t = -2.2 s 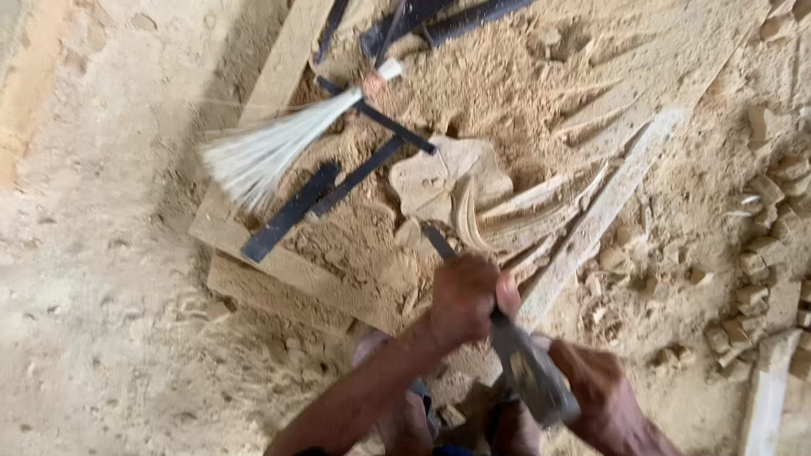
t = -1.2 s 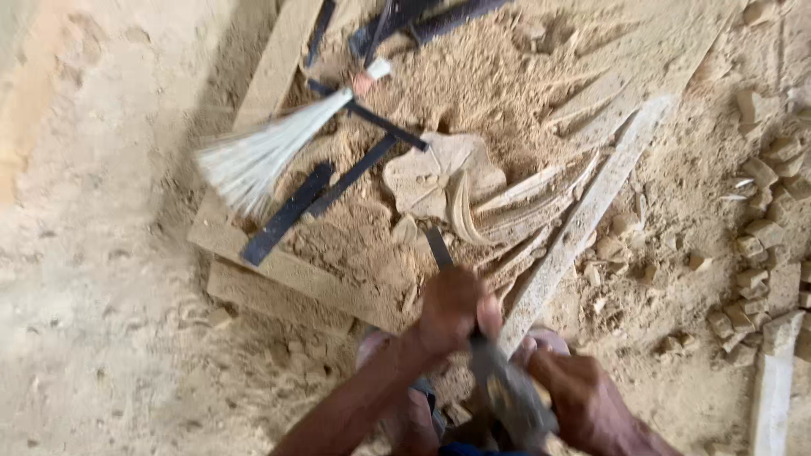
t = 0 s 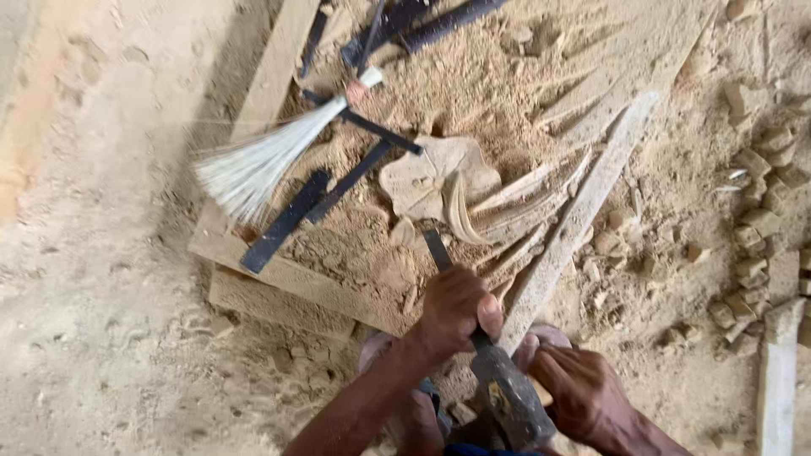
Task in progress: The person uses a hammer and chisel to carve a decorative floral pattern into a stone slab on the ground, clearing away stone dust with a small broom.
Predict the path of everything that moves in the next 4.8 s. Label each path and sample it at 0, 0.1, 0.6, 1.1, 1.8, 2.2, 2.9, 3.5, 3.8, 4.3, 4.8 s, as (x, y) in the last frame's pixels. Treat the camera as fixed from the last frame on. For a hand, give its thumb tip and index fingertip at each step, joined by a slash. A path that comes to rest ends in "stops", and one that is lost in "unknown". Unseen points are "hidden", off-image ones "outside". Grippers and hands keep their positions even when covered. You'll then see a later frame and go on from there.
steel hammer with wooden handle: (517, 395) (516, 391) (514, 396) (485, 385) (491, 401) (467, 391) (473, 388) (484, 405) (487, 379) (513, 422) (498, 412)
narrow flat steel chisel: (454, 281) (447, 272) (448, 279) (438, 270) (435, 276) (433, 269) (432, 268) (435, 263) (446, 271) (447, 275) (443, 269)
left hand: (495, 302)/(492, 322) (486, 291)/(484, 301) (480, 311)/(464, 322) (466, 296)/(454, 307) (459, 317)/(446, 314) (464, 299)/(446, 308) (461, 279)/(445, 296) (469, 282)/(444, 297) (481, 294)/(463, 311) (477, 289)/(465, 301) (470, 279)/(458, 299)
right hand: (545, 367)/(528, 374) (543, 363)/(532, 375) (545, 373)/(535, 387) (502, 361)/(518, 382) (504, 393)/(511, 388) (494, 361)/(501, 378) (486, 365)/(508, 375) (498, 372)/(514, 386) (529, 372)/(515, 379) (526, 376)/(529, 394) (522, 370)/(514, 387)

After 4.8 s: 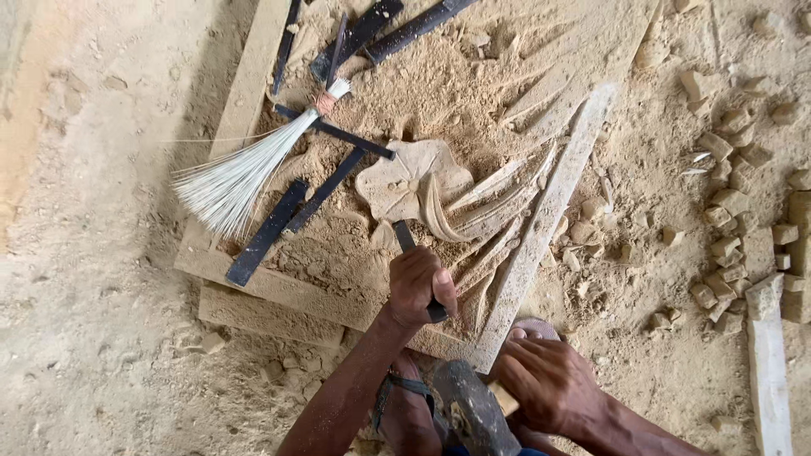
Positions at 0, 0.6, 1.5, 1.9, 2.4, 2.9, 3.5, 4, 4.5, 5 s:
steel hammer with wooden handle: (482, 405) (473, 404) (439, 380) (404, 382) (374, 372) (392, 350) (408, 388) (431, 392) (425, 403) (423, 376)
narrow flat steel chisel: (419, 271) (421, 275) (391, 261) (399, 255) (399, 252) (406, 256) (403, 265) (413, 264) (410, 267) (400, 266)
left hand: (445, 278)/(437, 299) (448, 296)/(435, 303) (393, 266)/(390, 288) (406, 256)/(400, 280) (404, 251)/(398, 275) (416, 258)/(409, 279) (413, 279)/(408, 294) (429, 273)/(420, 288) (421, 280)/(423, 287) (406, 278)/(397, 297)
right hand: (503, 363)/(496, 380) (477, 374)/(497, 386) (452, 388)/(478, 384) (430, 364)/(456, 374) (419, 372)/(440, 374) (409, 395)/(447, 371) (424, 412)/(454, 389) (452, 373)/(472, 385) (437, 399)/(468, 386) (440, 396)/(464, 375)

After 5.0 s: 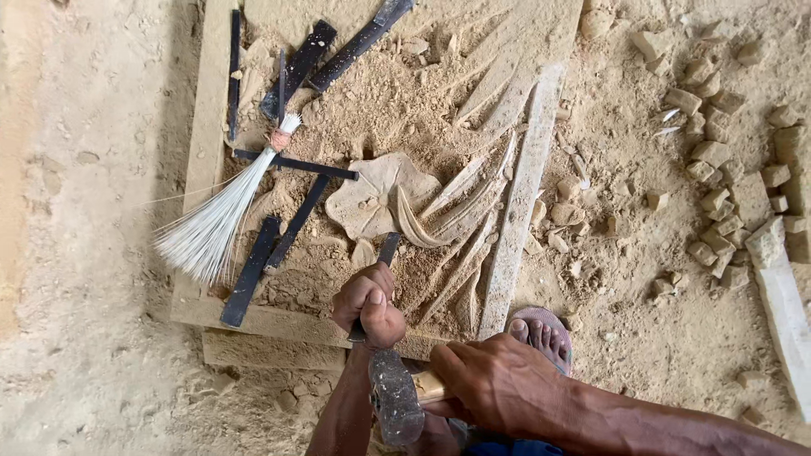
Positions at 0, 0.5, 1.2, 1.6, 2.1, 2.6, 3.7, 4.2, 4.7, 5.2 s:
steel hammer with wooden handle: (408, 393) (388, 416) (381, 433) (394, 382) (415, 442) (429, 414) (434, 410) (451, 411) (448, 415) (472, 366)
narrow flat steel chisel: (374, 286) (379, 283) (383, 274) (387, 280) (393, 279) (391, 303) (399, 290) (402, 283) (396, 282) (371, 294)
left hand: (380, 297)/(377, 317) (385, 290)/(381, 309) (390, 270)/(387, 293) (394, 283)/(390, 305) (406, 284)/(390, 304) (406, 318)/(395, 337) (420, 305)/(414, 319) (420, 293)/(418, 302) (412, 295)/(414, 293) (369, 308)/(372, 324)
right hand: (424, 412)/(450, 385) (403, 441)/(441, 400) (422, 400)/(448, 403) (421, 384)/(445, 388) (440, 395)/(462, 406) (443, 435)/(473, 405) (449, 389)/(471, 395) (462, 387)/(480, 389) (457, 382)/(479, 394) (469, 393)/(500, 386)

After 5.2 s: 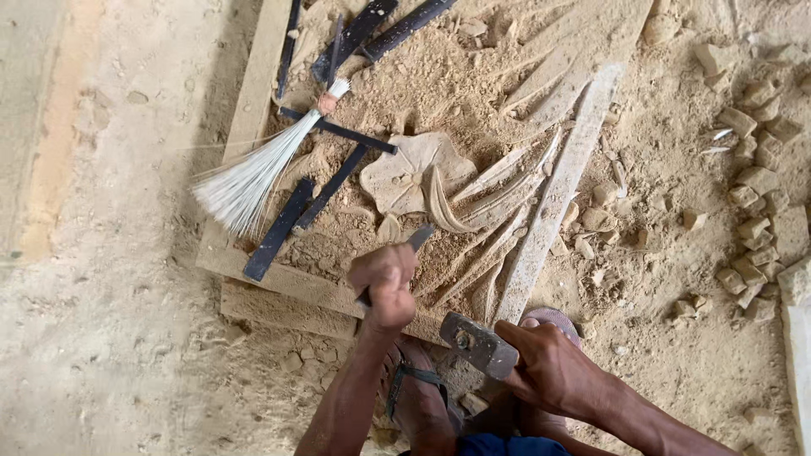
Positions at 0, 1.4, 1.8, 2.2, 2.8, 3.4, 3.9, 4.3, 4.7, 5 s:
steel hammer with wooden handle: (487, 348) (590, 287) (594, 297) (574, 318) (576, 300) (613, 260) (605, 256) (607, 264) (588, 278) (574, 282)
narrow flat steel chisel: (395, 263) (341, 282) stops
wide flat steel chisel: (279, 229) (275, 228) (343, 248) (409, 262) (384, 251) (325, 237) stops
short broad steel chisel: (354, 39) (354, 39) (354, 39) (354, 39) (354, 39) (360, 25) (384, 138) (405, 234) (410, 262) (411, 267)
left hand: (394, 276)/(393, 292) (305, 207)/(292, 201) (333, 218)/(349, 240) (386, 252)/(404, 271) (398, 243)/(393, 243) (381, 46)/(377, 22) outside/(387, 12) (378, 219)/(396, 241) (404, 251)/(409, 268) (442, 251)/(438, 272)
right hand: (481, 372)/(511, 372) (618, 314)/(645, 302) (607, 329)/(628, 328) (585, 346)/(610, 342) (594, 325)/(617, 321) (637, 275)/(654, 278) (626, 272)/(641, 273) (611, 292)/(646, 302) (586, 310)/(600, 307) (586, 310)/(602, 318)

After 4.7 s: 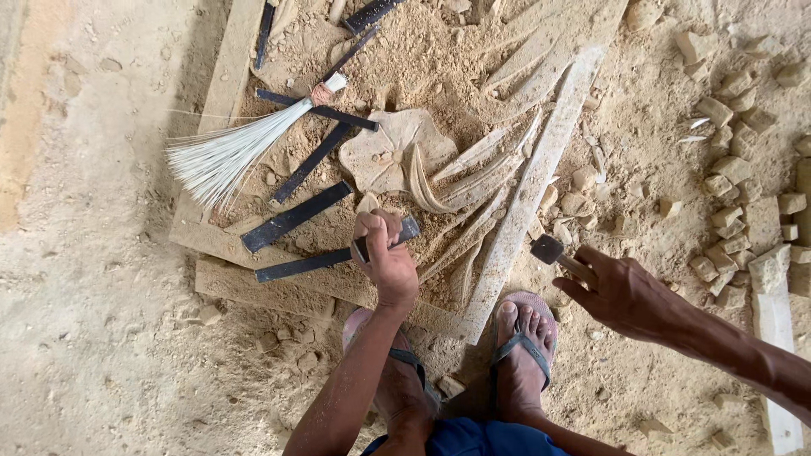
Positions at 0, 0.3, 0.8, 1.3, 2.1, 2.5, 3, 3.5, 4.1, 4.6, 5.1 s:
steel hammer with wooden handle: (565, 260) (552, 265) (545, 272) (534, 278) (383, 293) (365, 336) (398, 315) (369, 312) (372, 311) (393, 315) (400, 274)
short broad steel chisel: (385, 239) (387, 244) (389, 249) (397, 228) (405, 225) (396, 224) (388, 228) (393, 221) (389, 220) (386, 241) (395, 221)
left hand: (379, 228)/(385, 245) (417, 229)/(414, 251) (390, 247)/(397, 262) (378, 231)/(399, 251) (387, 223)/(399, 241) (383, 223)/(394, 242) (377, 233)/(395, 248) (384, 228)/(395, 245) (383, 218)/(395, 235) (374, 234)/(390, 253) (386, 228)/(403, 235)
right hand: (562, 292)/(577, 289) (563, 292)/(579, 300) (545, 299)/(570, 299) (545, 300)/(546, 300) (401, 310)/(421, 292) (400, 334)/(399, 314) (419, 344)/(442, 319) (405, 315)/(390, 301) (394, 304)/(419, 299) (407, 330)/(399, 259) (408, 285)/(400, 224)

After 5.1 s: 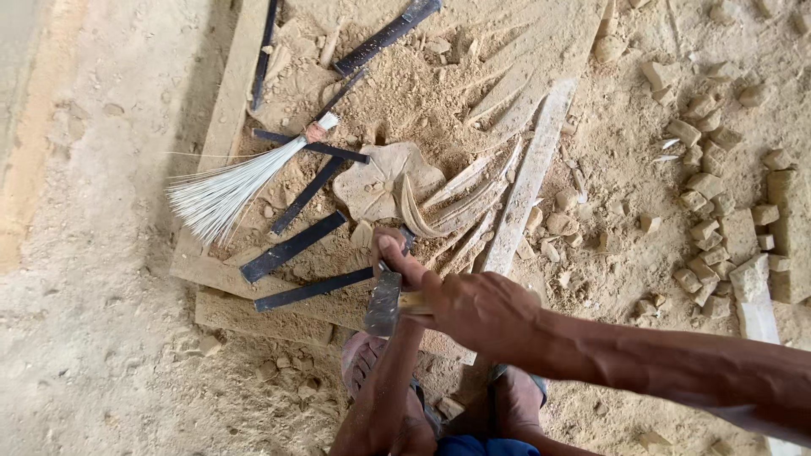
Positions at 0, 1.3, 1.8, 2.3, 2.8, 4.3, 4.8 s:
steel hammer with wooden handle: (400, 304) (430, 288) (511, 302) (512, 297) (498, 318) (404, 346) (407, 357)
narrow flat steel chisel: (316, 289) (316, 289) (320, 289) (313, 280) (328, 288) (390, 270) (377, 279)
short broad steel chisel: (394, 252) (353, 252) (261, 228) stops
left hand: (385, 258)/(401, 264) (357, 222)/(371, 231) (374, 293)/(364, 273) (328, 287)/(323, 285) (339, 299)/(347, 297) (408, 287)/(404, 304) (389, 302)/(402, 296)
right hand: (408, 314)/(398, 256) (454, 309)/(473, 297) (521, 332)/(554, 320) (519, 328)/(543, 326) (506, 349)/(530, 337) (426, 370)/(447, 354) (427, 374)/(453, 348)

